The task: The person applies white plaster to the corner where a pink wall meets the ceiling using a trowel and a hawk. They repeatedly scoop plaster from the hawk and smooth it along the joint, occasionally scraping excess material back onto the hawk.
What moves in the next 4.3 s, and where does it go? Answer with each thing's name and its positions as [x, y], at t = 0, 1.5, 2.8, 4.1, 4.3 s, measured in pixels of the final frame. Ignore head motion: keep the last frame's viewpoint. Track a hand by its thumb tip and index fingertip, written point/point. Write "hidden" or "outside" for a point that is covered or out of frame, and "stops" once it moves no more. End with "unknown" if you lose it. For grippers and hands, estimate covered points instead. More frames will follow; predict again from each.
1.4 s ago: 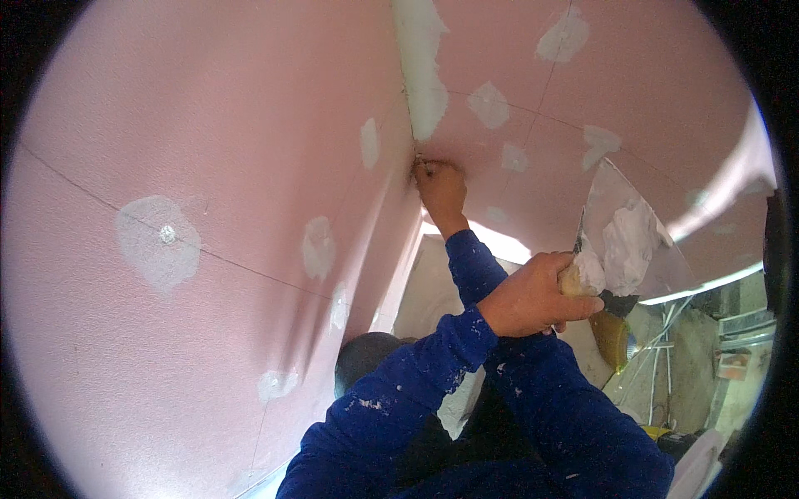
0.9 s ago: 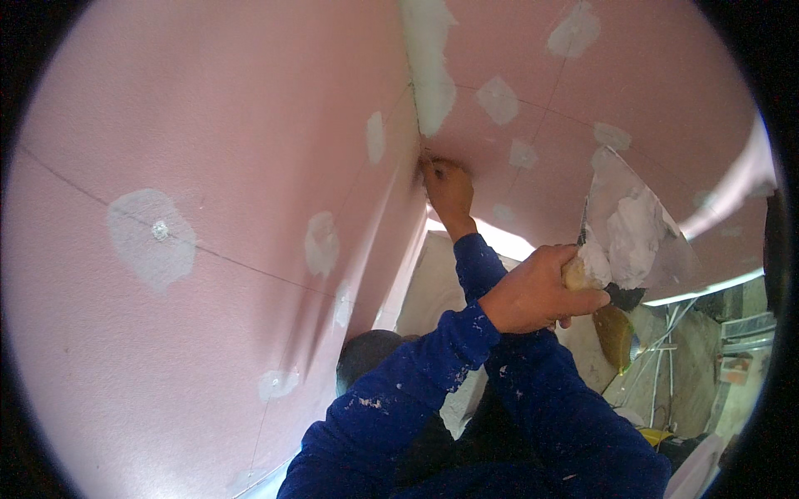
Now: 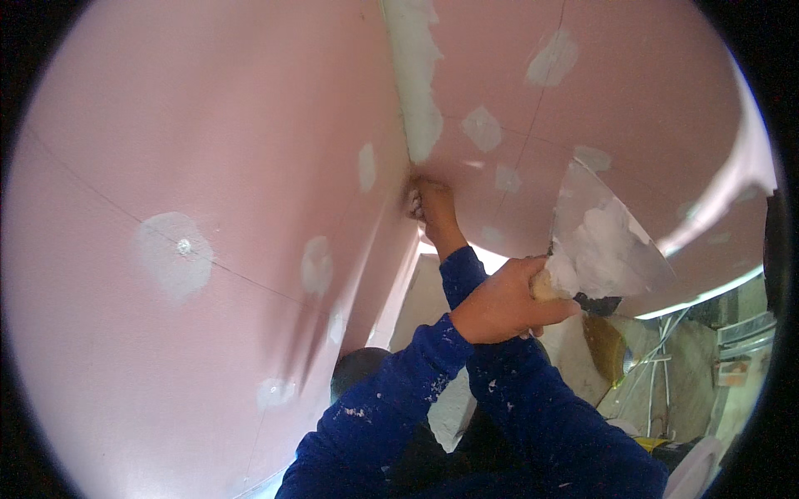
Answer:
wide putty knife with wooden handle: [594, 245] [488, 279] [482, 230] [480, 231] [486, 224]
dark rectangular plastering blade: [415, 193] [541, 298] [541, 315] [545, 279] [648, 255]
left hand: [573, 308]/[556, 288] [466, 311]/[446, 294] [452, 276]/[434, 265] [450, 292]/[440, 257] [463, 280]/[455, 248]
right hand: [415, 182]/[412, 193] [563, 302]/[532, 286] [543, 331]/[530, 303] [549, 283]/[542, 251] [632, 271]/[641, 241]

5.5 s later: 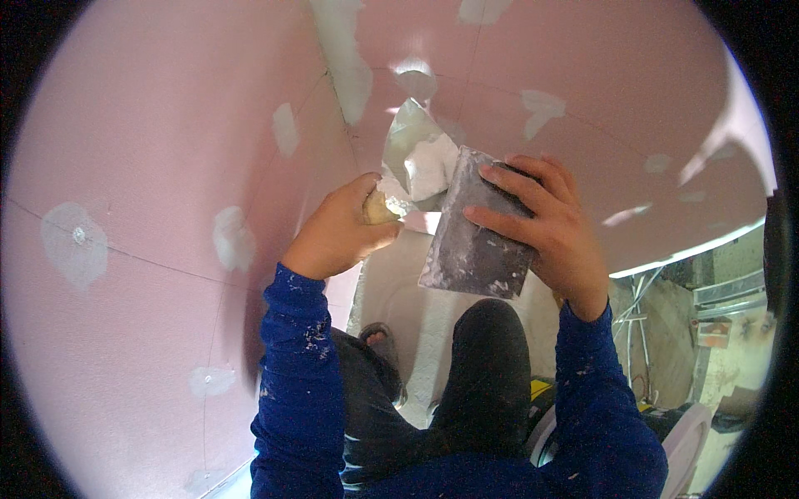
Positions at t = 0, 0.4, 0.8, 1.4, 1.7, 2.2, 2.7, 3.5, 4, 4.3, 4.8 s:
wide putty knife with wooden handle: [415, 162] [415, 167] [385, 123] [562, 225] [564, 231] [557, 249] [557, 253] [554, 262] [559, 267] [558, 272] [563, 288]
dark rectangular plastering blade: [483, 227] [479, 224] [550, 228] [399, 218] [394, 211] [387, 198] [380, 191] [378, 191] [387, 213] [388, 202] [369, 124]
left hand: [405, 226]/[393, 186] [397, 231]/[388, 192] [387, 193]/[365, 177] [534, 297]/[510, 246] [536, 301]/[513, 255] [532, 309]/[509, 269] [534, 317]/[514, 272] [526, 321]/[509, 279] [527, 326]/[510, 290] [526, 328]/[509, 287] [529, 350]/[520, 296]
right hand: [508, 232]/[476, 215] [498, 231]/[471, 210] [520, 240]/[522, 214] [388, 221]/[389, 216] [375, 210]/[377, 204] [370, 192]/[371, 186] [360, 190]/[357, 183] [358, 193]/[361, 187] [361, 213]/[368, 208] [368, 195]/[372, 188] [342, 104]/[348, 105]

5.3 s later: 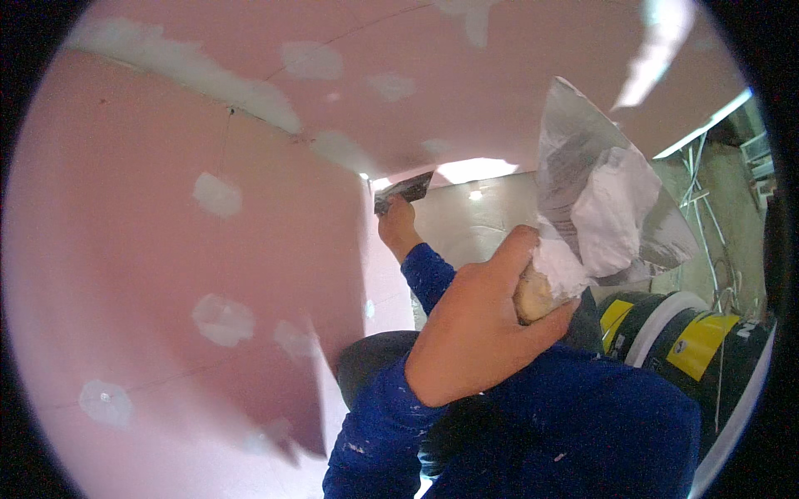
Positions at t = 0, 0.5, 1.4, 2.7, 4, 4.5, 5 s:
wide putty knife with wooden handle: [599, 210] [586, 203] [597, 213] [619, 246] [427, 167] [430, 152] [613, 195]
dark rectangular plastering blade: [403, 192] [383, 175] [404, 192] [295, 105] [563, 199] [602, 149] [379, 175]
left hand: [569, 308]/[542, 252] [562, 295]/[535, 240] [565, 307]/[540, 253] [582, 365]/[562, 291] [418, 246]/[398, 199] [436, 237]/[406, 178] [566, 298]/[544, 221]
right hand: [376, 210]/[382, 203] [361, 175]/[361, 167] [383, 205]/[384, 200] [264, 125]/[266, 118] [543, 210]/[532, 175] [576, 184]/[580, 125] [389, 194]/[389, 170]

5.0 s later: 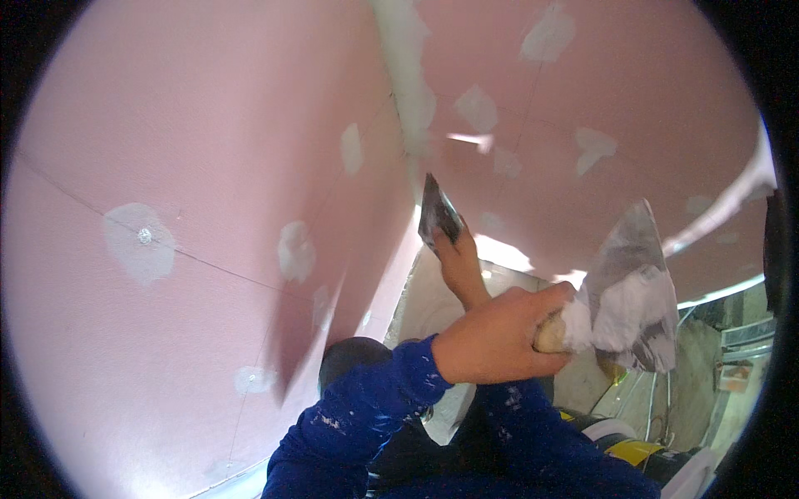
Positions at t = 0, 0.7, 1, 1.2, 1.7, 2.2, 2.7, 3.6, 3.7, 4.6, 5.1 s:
wide putty knife with wooden handle: [621, 303] [621, 307] [621, 306] [625, 310] [600, 288] [494, 247] [487, 232] [660, 357] [656, 347] [653, 357] [657, 359]
dark rectangular plastering blade: [438, 215] [417, 186] [412, 179] [414, 181] [435, 229] [582, 244] [583, 264] [455, 85] [438, 93] [447, 155] [450, 125]
left hand: [565, 359]/[570, 304] [567, 360]/[566, 307] [564, 357]/[562, 308] [568, 358]/[568, 307] [547, 336]/[547, 281] [458, 290]/[448, 250] [460, 274]/[445, 241] [589, 428]/[609, 345] [591, 422]/[608, 342] [594, 413]/[601, 351] [594, 415]/[603, 353]
right hand: [438, 234]/[446, 216] [418, 208]/[418, 170] [412, 203]/[413, 163] [418, 206]/[416, 166] [443, 242]/[445, 217] [605, 263]/[571, 241] [600, 284]/[570, 268] [449, 105]/[418, 60] [429, 108]/[403, 66] [431, 163]/[416, 124] [430, 144]/[412, 110]

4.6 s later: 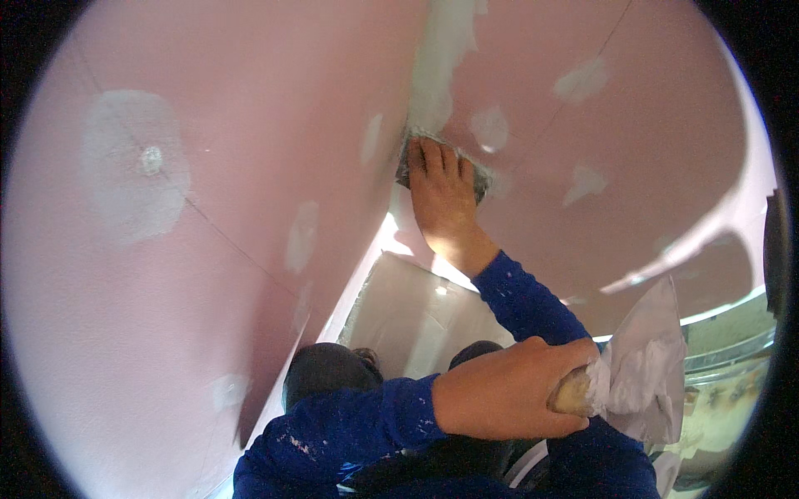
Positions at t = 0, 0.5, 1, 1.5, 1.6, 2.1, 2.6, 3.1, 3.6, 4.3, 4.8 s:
wide putty knife with wooden handle: [637, 377] [642, 377] [640, 387] [636, 387] [637, 386] [628, 381] [640, 399] [632, 380] [596, 319] [479, 265] [459, 282]
dark rectangular plastering blade: [442, 168] [452, 140] [463, 126] [444, 151] [438, 158] [425, 207] [465, 115] [427, 192] [437, 233] [530, 291] [594, 302]
left hand: [587, 425]/[589, 372] [589, 426]/[591, 374] [581, 429]/[587, 380] [583, 429]/[589, 384] [583, 427]/[590, 382] [579, 427]/[582, 379] [582, 439]/[596, 386] [584, 424]/[590, 382] [548, 377]/[542, 314] [440, 334]/[424, 268] [427, 325]/[414, 279]
right hand: [423, 174]/[417, 132] [427, 154]/[418, 117] [441, 140]/[433, 96] [419, 164]/[411, 128] [414, 173]/[409, 139] [406, 215]/[402, 180] [436, 126]/[423, 82] [407, 206]/[401, 175] [439, 253]/[432, 223] [541, 299]/[539, 274] [584, 321]/[586, 286]

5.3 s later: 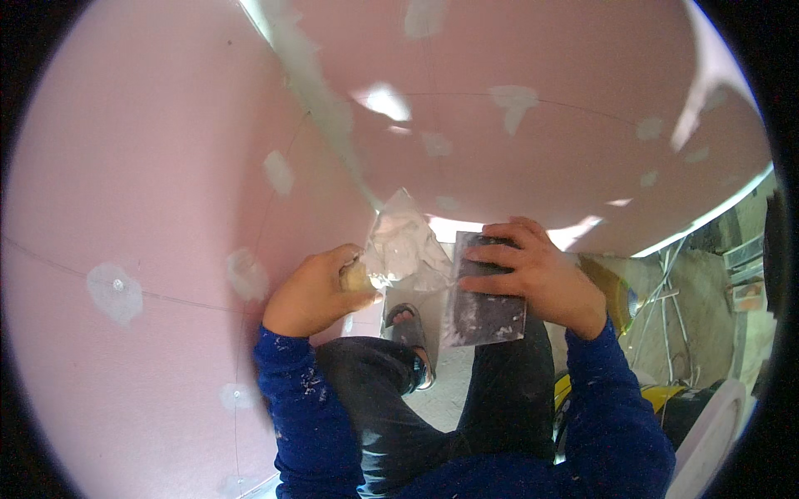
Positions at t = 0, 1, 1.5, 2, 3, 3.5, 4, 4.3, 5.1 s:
wide putty knife with wooden handle: [399, 249] [579, 193] [597, 286] [594, 295] [596, 311] [602, 307] [604, 304] [604, 330] [599, 336]
dark rectangular plastering blade: [484, 289] [433, 213] [393, 213] [375, 188] [393, 214] [362, 160] [376, 190] [408, 236] [386, 207]
left hand: [381, 301]/[360, 273] [539, 270]/[507, 243] [574, 344]/[557, 298] [560, 360]/[548, 304] [562, 373]/[546, 319] [564, 372]/[559, 310] [565, 375]/[561, 308] [563, 392]/[552, 334] [554, 398]/[544, 337]
right hand: [499, 283]/[465, 282] [430, 229]/[423, 216] [380, 206]/[378, 199] [355, 176]/[360, 171] [380, 209]/[380, 204] [339, 151]/[356, 148] [359, 195]/[357, 190] [398, 234]/[391, 231] [363, 205]/[365, 196]

